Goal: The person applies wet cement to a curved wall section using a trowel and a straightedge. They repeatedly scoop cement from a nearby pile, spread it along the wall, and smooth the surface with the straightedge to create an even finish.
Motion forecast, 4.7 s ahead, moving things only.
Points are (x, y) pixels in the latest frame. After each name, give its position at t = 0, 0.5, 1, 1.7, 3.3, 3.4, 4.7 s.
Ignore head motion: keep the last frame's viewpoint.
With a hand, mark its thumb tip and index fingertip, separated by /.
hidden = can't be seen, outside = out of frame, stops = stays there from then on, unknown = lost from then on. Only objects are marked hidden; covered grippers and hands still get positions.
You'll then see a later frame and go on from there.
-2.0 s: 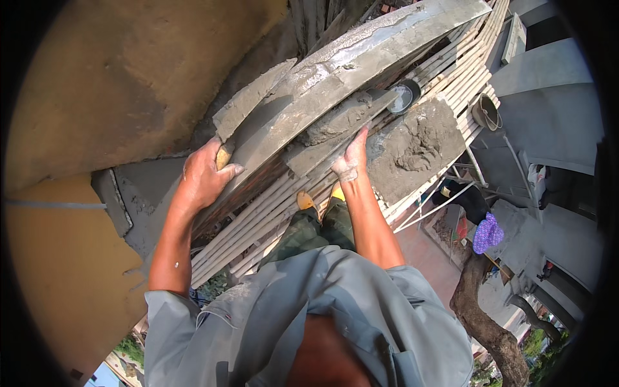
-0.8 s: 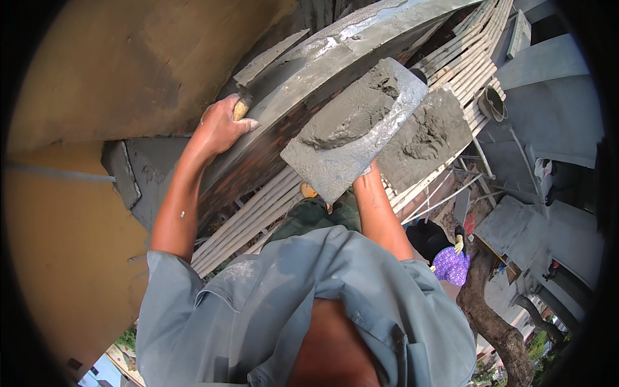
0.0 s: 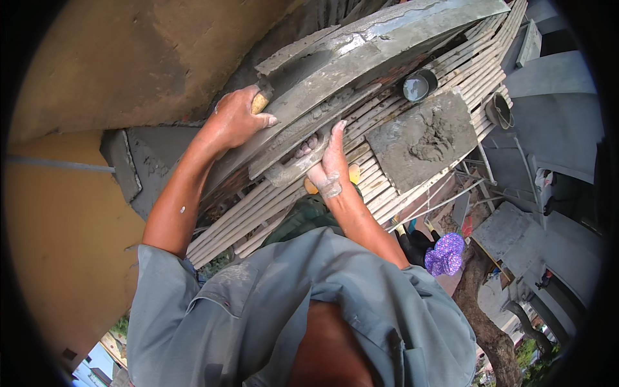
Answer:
pointed steel trowel with wooden handle: (280, 60) (279, 54) (280, 56) (272, 60) (277, 63) (276, 64) (427, 130)
rectangular plastering float: (311, 135) (315, 124) (379, 123) (383, 84) (363, 102) (358, 106) (468, 182)
left hand: (274, 121)/(259, 105) (271, 120)/(258, 104) (269, 120)/(250, 106) (269, 127)/(249, 111) (272, 125)/(255, 112) (272, 125)/(255, 112) (405, 154)/(404, 146)
right hand: (343, 120)/(313, 121) (354, 116)/(321, 118) (413, 121)/(384, 101) (407, 77)/(385, 80) (358, 124)/(358, 108) (349, 130)/(349, 114) (464, 193)/(470, 172)

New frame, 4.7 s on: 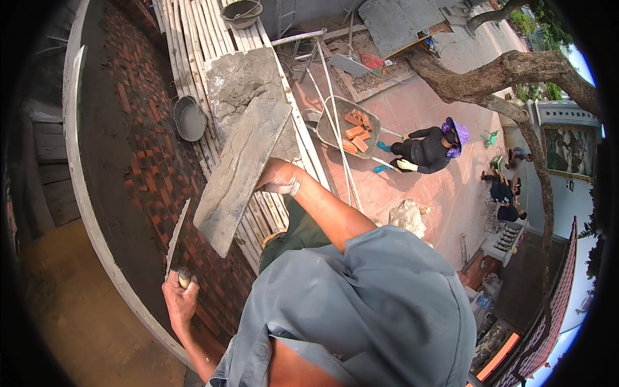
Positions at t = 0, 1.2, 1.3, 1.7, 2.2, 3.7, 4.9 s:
pointed steel trowel with wooden handle: (175, 244) (244, 147) (253, 151) (242, 109) (236, 131) (276, 119) (242, 107)
rectangular plastering float: (242, 174) (284, 114) (279, 122) (275, 141) (301, 102) (293, 147) (288, 143)
left hand: (192, 279)/(185, 282) (223, 177)/(221, 171) (231, 176)/(229, 166) (243, 127)/(237, 124) (240, 148)/(233, 147) (269, 131)/(265, 132) (240, 122)/(235, 122)
right hand: (250, 187)/(234, 163) (301, 103)/(283, 103) (294, 108)/(275, 113) (285, 127)/(270, 136) (313, 90)/(306, 99) (303, 140)/(295, 146) (297, 137)/(290, 143)

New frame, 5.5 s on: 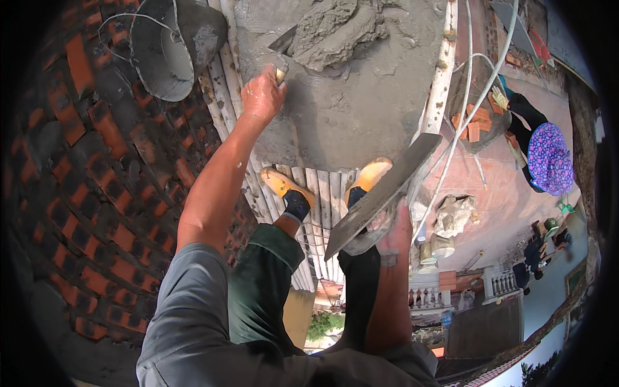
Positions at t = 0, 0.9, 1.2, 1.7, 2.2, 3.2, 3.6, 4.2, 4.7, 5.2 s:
pointed steel trowel with wooden handle: (285, 44) (320, 70) (280, 83) (330, 58) (281, 94) (308, 154) (211, 360) hidden outside (188, 384)
rectangular plastering float: (383, 197) (380, 198) (383, 196) (382, 199) (385, 200) (396, 253) outside hidden hidden hidden
left hand: (283, 86)/(271, 78) (313, 101)/(301, 97) (287, 127)/(279, 127) (333, 93)/(324, 100) (292, 133)/(286, 140) (284, 185)/(275, 212) (198, 367)/(206, 362) outside outside (193, 386)/(191, 383)
right hand: (407, 197)/(385, 200) (402, 199)/(382, 200) (405, 199)/(387, 197) (406, 201)/(385, 202) (409, 202)/(388, 203) (408, 265)/(396, 252) outside/(432, 378) unknown

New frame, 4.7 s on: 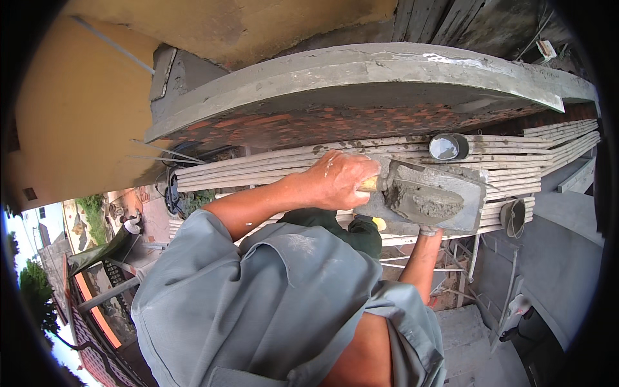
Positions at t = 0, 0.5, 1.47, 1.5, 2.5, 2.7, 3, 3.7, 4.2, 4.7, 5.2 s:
pointed steel trowel with wooden handle: (411, 184) (178, 97) (200, 72) (200, 71) (213, 81) (215, 81) (214, 79) (216, 77) (214, 79) (210, 81) (184, 76)
rectangular plastering float: hidden hidden hidden hidden (251, 143) (248, 139) (235, 138) (235, 154) (209, 140) (188, 138) (235, 153)
left hand: (362, 195)/(362, 177) (187, 111)/(182, 103) (198, 113)/(190, 100) (198, 114)/(190, 100) (196, 117)/(195, 108) (195, 118)/(196, 106) (195, 118)/(197, 104) (203, 114)/(203, 102) (203, 114)/(204, 101) (202, 113)/(202, 107) (186, 112)/(185, 107)

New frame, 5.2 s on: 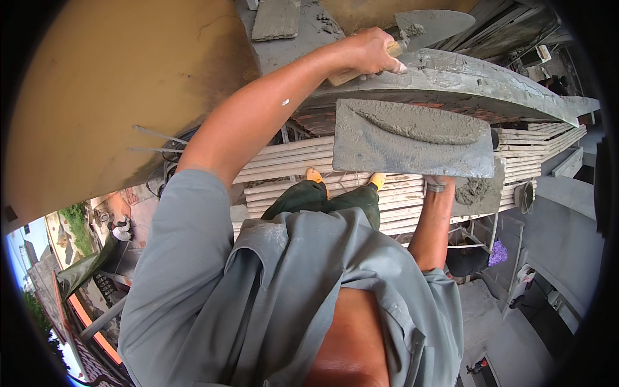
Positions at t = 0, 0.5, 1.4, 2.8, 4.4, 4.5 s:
pointed steel trowel with wooden handle: (424, 29) (346, 116) (380, 162) (338, 141) (297, 117) (301, 121)
rectangular plastering float: (413, 138) (416, 165) (393, 157) (380, 152) (392, 164) (392, 164)
left hand: (403, 74)/(383, 65) (322, 152)/(313, 141) (330, 178)/(327, 156) (304, 168)/(300, 155) (260, 149)/(250, 137) (263, 152)/(254, 139)
right hand: (454, 141)/(437, 121) (418, 170)/(430, 153) (402, 161)/(403, 147) (362, 160)/(367, 152) (387, 174)/(389, 168) (386, 175)/(389, 169)

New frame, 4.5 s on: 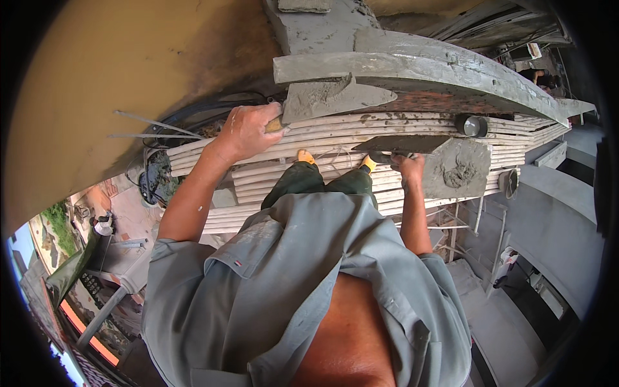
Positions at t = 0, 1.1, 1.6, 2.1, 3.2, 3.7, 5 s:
pointed steel trowel with wooden handle: (327, 100) (348, 106) (411, 93) (447, 88) (509, 129) (522, 110) outside
rectangular plastering float: (399, 146) (410, 155) (419, 161) (429, 169) (450, 183) (454, 190) (457, 101)
left hand: (282, 132)/(271, 117) (313, 135)/(309, 122) (373, 125)/(368, 111) (419, 117)/(410, 103) (491, 138)/(488, 127) (509, 121)/(501, 114) (274, 64)/(261, 57)
right hand: (394, 156)/(397, 150) (402, 166)/(410, 160) (411, 172)/(418, 168) (424, 179)/(432, 174) (443, 190)/(448, 188) (447, 195)/(451, 193) (456, 109)/(458, 102)

